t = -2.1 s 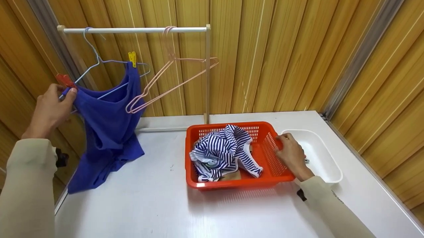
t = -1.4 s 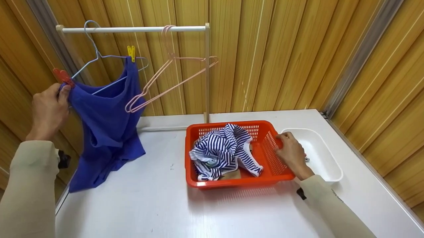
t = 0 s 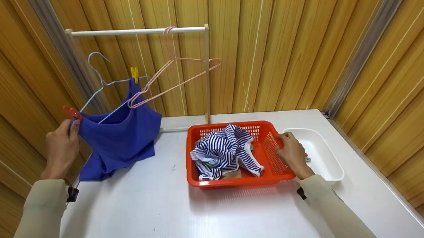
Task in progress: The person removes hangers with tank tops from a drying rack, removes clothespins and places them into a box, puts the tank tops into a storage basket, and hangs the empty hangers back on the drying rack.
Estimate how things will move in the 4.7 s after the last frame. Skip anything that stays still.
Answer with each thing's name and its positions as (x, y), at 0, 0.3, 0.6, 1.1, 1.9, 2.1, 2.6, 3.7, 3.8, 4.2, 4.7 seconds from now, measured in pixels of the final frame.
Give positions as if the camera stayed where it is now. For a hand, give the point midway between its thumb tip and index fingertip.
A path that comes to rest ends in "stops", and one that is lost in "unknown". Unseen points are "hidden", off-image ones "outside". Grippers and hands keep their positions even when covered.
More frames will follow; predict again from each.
blue tank top: (121, 138) (121, 144) (123, 147) (127, 153) (137, 151) (141, 151) (146, 149) (175, 133) (178, 130) (189, 121) (206, 107)
light blue hanger: (105, 87) (112, 98) (115, 103) (123, 112) (134, 116) (143, 115) (155, 107) (184, 84) (189, 80) (202, 70) (208, 49)
yellow clothespin: (135, 75) (141, 85) (143, 90) (150, 99) (164, 103) (174, 102) (185, 92) (221, 70) (226, 67) (239, 58) (255, 29)
red clothespin: (72, 113) (80, 122) (85, 128) (93, 137) (103, 142) (111, 141) (119, 133) (147, 104) (150, 100) (162, 91) (163, 76)
left hand: (81, 128) (89, 137) (93, 142) (100, 151) (111, 156) (117, 155) (126, 148) (153, 116) (157, 111) (168, 102) (172, 90)

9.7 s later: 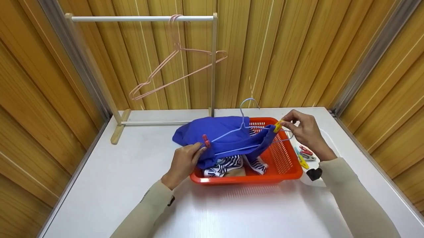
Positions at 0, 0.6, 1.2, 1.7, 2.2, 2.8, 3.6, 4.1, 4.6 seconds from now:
blue tank top: (221, 138) (221, 138) (221, 138) (222, 138) (221, 138) (218, 137) (216, 126) stops
light blue hanger: (243, 128) (243, 128) (243, 129) (243, 128) (244, 128) (233, 130) (244, 128) stops
yellow clothespin: (278, 126) (305, 122) (308, 147) (304, 160) stops
right hand: (286, 124) (309, 121) (308, 150) (308, 135) (287, 126) (235, 136) (207, 149) (208, 148) (208, 145)

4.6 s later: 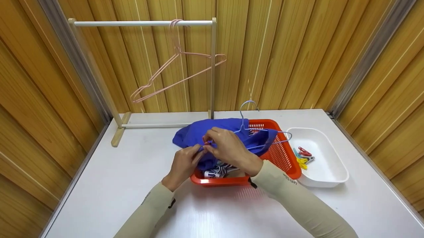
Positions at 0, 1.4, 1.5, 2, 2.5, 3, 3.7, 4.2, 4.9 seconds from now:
blue tank top: (215, 125) (220, 139) stops
red clothespin: (207, 141) (251, 117) (264, 117) (309, 134) (302, 155) stops
right hand: (208, 147) (249, 119) (263, 118) (308, 136) (303, 148) (277, 132) (277, 136) (288, 136) (298, 138)

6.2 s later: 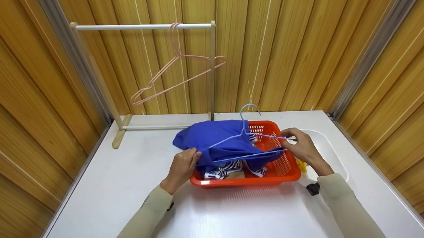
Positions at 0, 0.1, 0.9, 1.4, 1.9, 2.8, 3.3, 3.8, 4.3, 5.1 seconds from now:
light blue hanger: (244, 135) (244, 135) (244, 137) (245, 137) (247, 137) (242, 136) (238, 137) (225, 137) (204, 130) (169, 103)
left hand: (200, 159) (201, 160) (199, 153) (188, 157) (186, 164) (182, 156) (201, 153) (188, 152) (167, 147) (133, 130)
right hand: (285, 140) (282, 141) (281, 144) (283, 145) (285, 145) (281, 145) (277, 146) (284, 145) (287, 147) (287, 147)

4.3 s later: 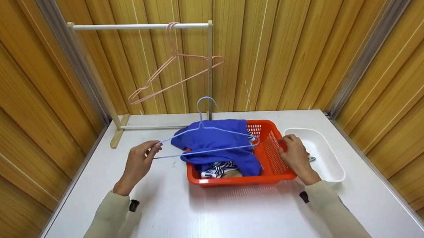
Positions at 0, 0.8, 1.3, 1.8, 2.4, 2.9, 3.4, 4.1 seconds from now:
light blue hanger: (201, 130) (167, 103) (152, 83) (151, 64) (170, 51) (176, 50) (179, 53) (179, 57)
left hand: (164, 147) (130, 130) (116, 116) (119, 95) (140, 79) (150, 77) stops

